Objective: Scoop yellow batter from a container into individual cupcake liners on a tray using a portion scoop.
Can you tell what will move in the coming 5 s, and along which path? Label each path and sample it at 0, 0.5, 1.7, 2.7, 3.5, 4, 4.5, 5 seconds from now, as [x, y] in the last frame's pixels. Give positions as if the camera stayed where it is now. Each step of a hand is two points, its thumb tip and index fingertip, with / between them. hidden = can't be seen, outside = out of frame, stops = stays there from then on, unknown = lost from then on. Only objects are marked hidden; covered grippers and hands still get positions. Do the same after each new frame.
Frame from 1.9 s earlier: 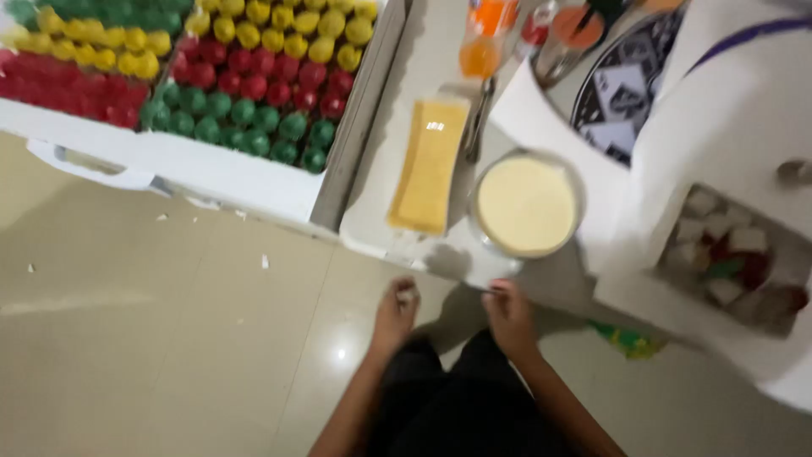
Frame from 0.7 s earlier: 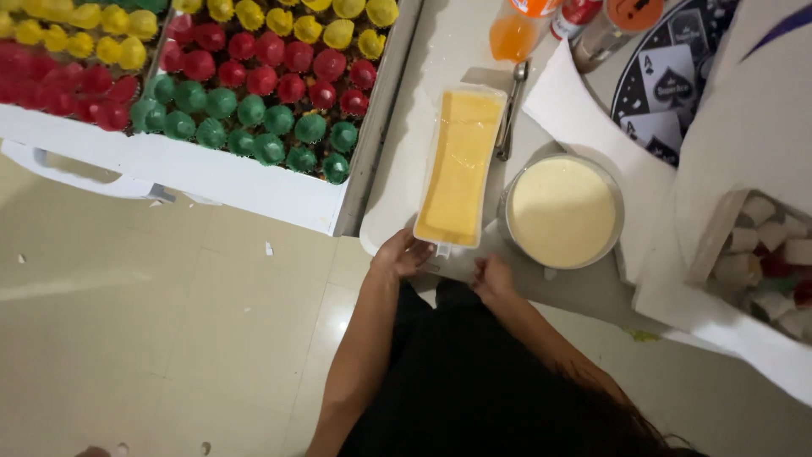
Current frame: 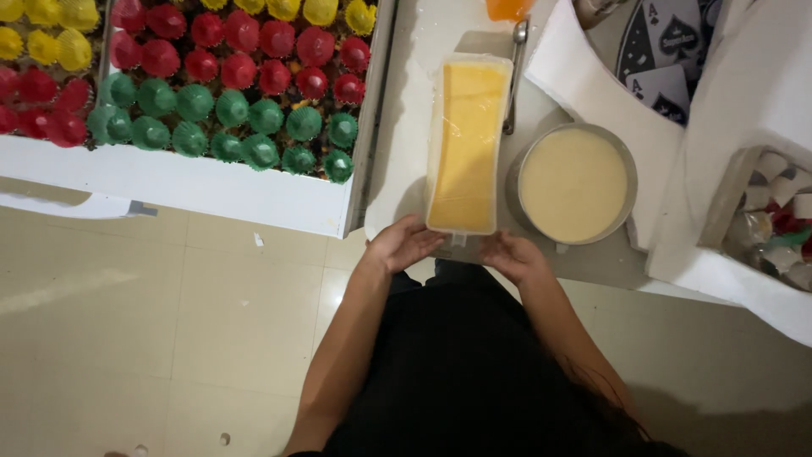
rectangular container of yellow batter: [468, 147] [468, 147] [468, 147] [468, 147] [468, 147] [468, 147] [460, 162] [436, 157]
clear plastic wrap: [468, 155] [486, 147] [480, 35] outside [431, 59] stops
left hand: [417, 216]/[439, 222] [438, 214]/[448, 220] [419, 23]/[417, 36] [424, 48]/outside [386, 117]/[396, 83] [320, 201]/[340, 193] [241, 227]/[251, 231] [299, 188]/[314, 191]
right hand: [500, 229]/[494, 235] [514, 213]/[508, 219] [563, 4]/outside [505, 26]/outside [667, 201]/[671, 186] [499, 257]/[508, 256] [460, 249]/[453, 243] [427, 250]/[413, 254]

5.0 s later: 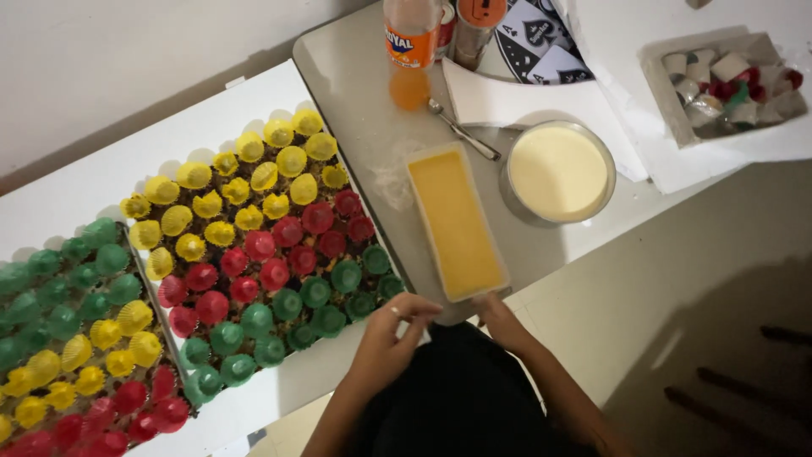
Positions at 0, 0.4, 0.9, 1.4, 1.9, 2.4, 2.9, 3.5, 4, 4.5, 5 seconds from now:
metal portion scoop: [462, 131] [462, 131] [454, 121] [494, 143] [437, 404] [497, 344] [498, 302] [490, 298] [501, 295] [507, 301] [492, 320]
left hand: [415, 313]/[428, 305] [440, 303]/[448, 291] [412, 307]/[417, 296] [391, 338]/[402, 329] [459, 455]/[465, 420] [485, 363]/[487, 363] [500, 343]/[474, 323] [487, 330]/[457, 290] [484, 329]/[447, 288] [479, 355]/[477, 323] [444, 400]/[461, 382]
right hand: [491, 291]/[482, 303] [512, 197]/[508, 198] [471, 150]/[481, 140] [526, 162]/[524, 172] [475, 420]/[444, 414] [494, 376]/[497, 349] [512, 310]/[518, 292] [505, 306]/[508, 294] [519, 288]/[514, 294] [537, 315]/[512, 321] [518, 333]/[491, 337]

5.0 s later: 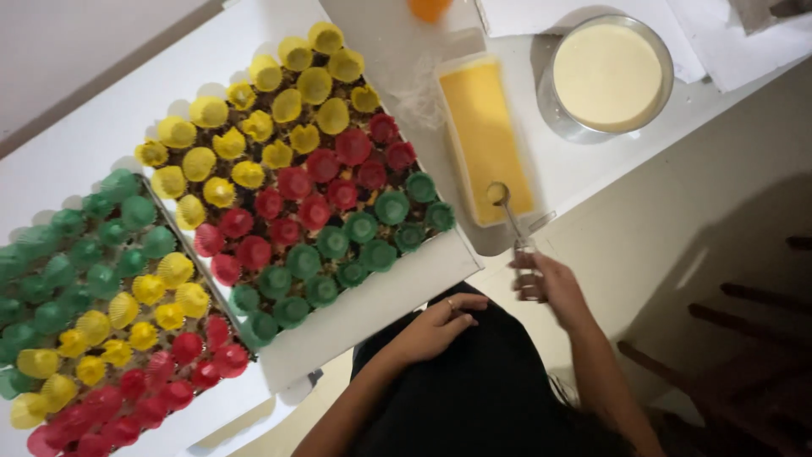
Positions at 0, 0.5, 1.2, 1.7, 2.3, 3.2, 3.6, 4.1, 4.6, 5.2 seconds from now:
metal portion scoop: [518, 237] [515, 217] [528, 222] [531, 224] [512, 238] [468, 244] [472, 245] stops
left hand: [471, 321]/[486, 304] [524, 286]/[505, 243] [510, 243]/[456, 211] [509, 301]/[474, 243] [475, 336]/[493, 313] [414, 352]/[441, 335] [412, 348]/[436, 329] [411, 348]/[437, 328] [411, 344]/[435, 323] [410, 341]/[432, 321]
right hand: [540, 254]/[511, 262] [528, 218]/[538, 224] [556, 222]/[542, 240] [554, 231]/[532, 243] [537, 255]/[507, 256] [481, 280]/[480, 287] [478, 279]/[490, 269] stops

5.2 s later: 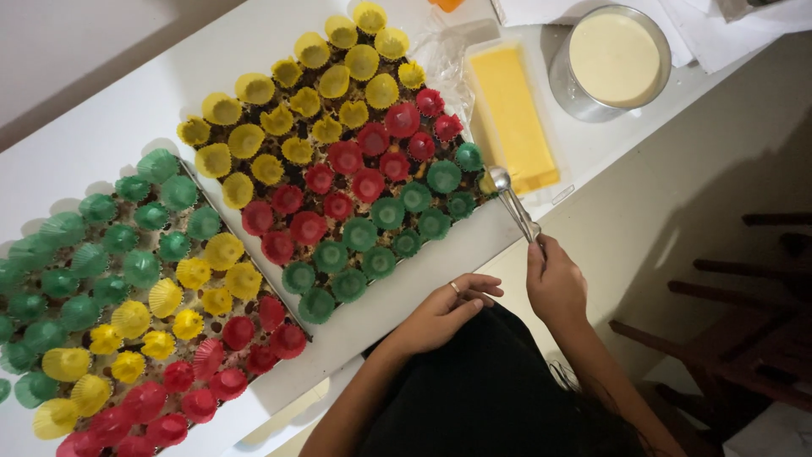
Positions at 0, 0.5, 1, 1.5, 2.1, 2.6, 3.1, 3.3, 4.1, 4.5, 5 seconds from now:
left hand: [480, 305]/[498, 286] [481, 303]/[498, 282] [478, 300]/[496, 281] [476, 224]/[485, 204] [473, 186]/[467, 187] [472, 186]/[468, 185] [474, 191]/[465, 189] [470, 192]/[463, 189] [409, 188]/[417, 183] [372, 219]/[386, 213] [465, 191]/[472, 182]
right hand: [534, 247]/[539, 242] [541, 249]/[544, 242] [537, 245]/[543, 238] [540, 243]/[546, 234] [541, 246]/[534, 247] [541, 244]/[534, 244] [538, 244]/[535, 238] [536, 245]/[537, 237] [541, 244]/[526, 252] [533, 244]/[527, 245] [542, 245]/[525, 255]

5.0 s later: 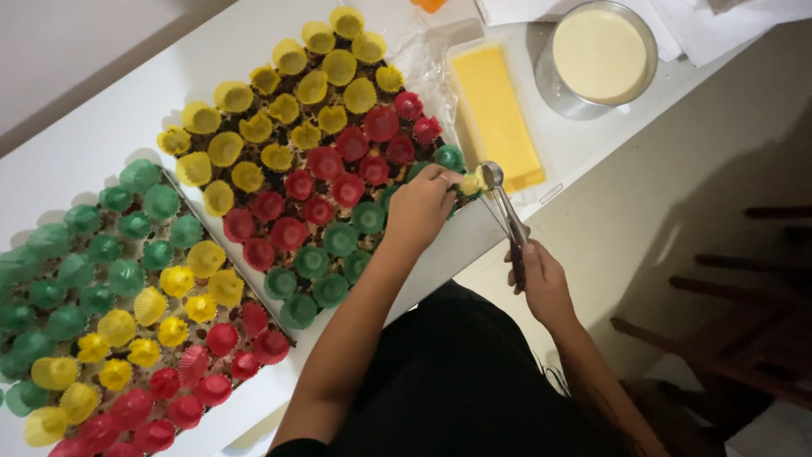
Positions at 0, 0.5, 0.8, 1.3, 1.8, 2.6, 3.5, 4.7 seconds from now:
metal portion scoop: [509, 217] [525, 175] [525, 176] [518, 180] [518, 184] [518, 184] [518, 184] [501, 191]
left hand: [450, 193]/[457, 184] [442, 190]/[446, 179] [453, 188]/[451, 176] [454, 187]/[453, 181] [455, 182]/[446, 183] [454, 183]/[448, 179] [450, 190]/[447, 187] [340, 274]/[344, 263]
right hand: [529, 246]/[514, 256] [534, 193]/[539, 196] [534, 191]/[541, 193] [508, 204]/[523, 194] [480, 192]/[485, 191] [482, 187]/[488, 194] [476, 196]/[485, 196] [512, 239]/[512, 188]

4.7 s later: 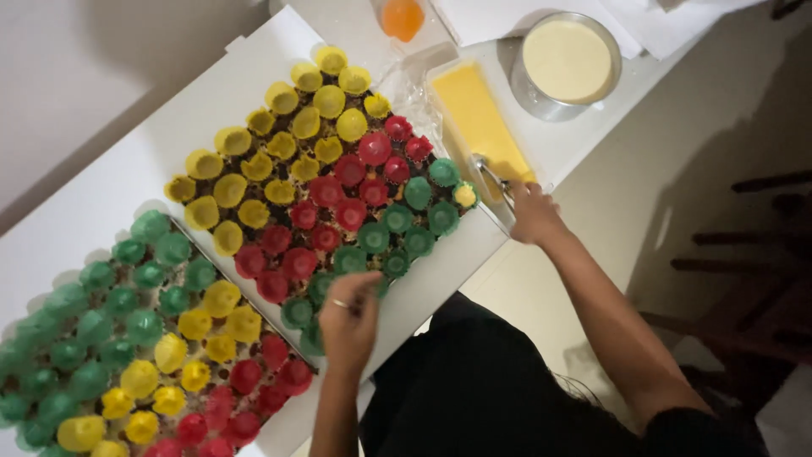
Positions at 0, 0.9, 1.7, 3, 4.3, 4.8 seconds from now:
metal portion scoop: [500, 187] [514, 193] [532, 204] [528, 214] [537, 219] [526, 243]
left hand: [367, 286]/[371, 274] [401, 350]/[405, 340] stops
right hand: [517, 231]/[509, 183] [517, 204]/[523, 206] [540, 215]/[516, 218] [545, 221]/[523, 225] [555, 230]/[530, 230] [547, 259]/[522, 243]

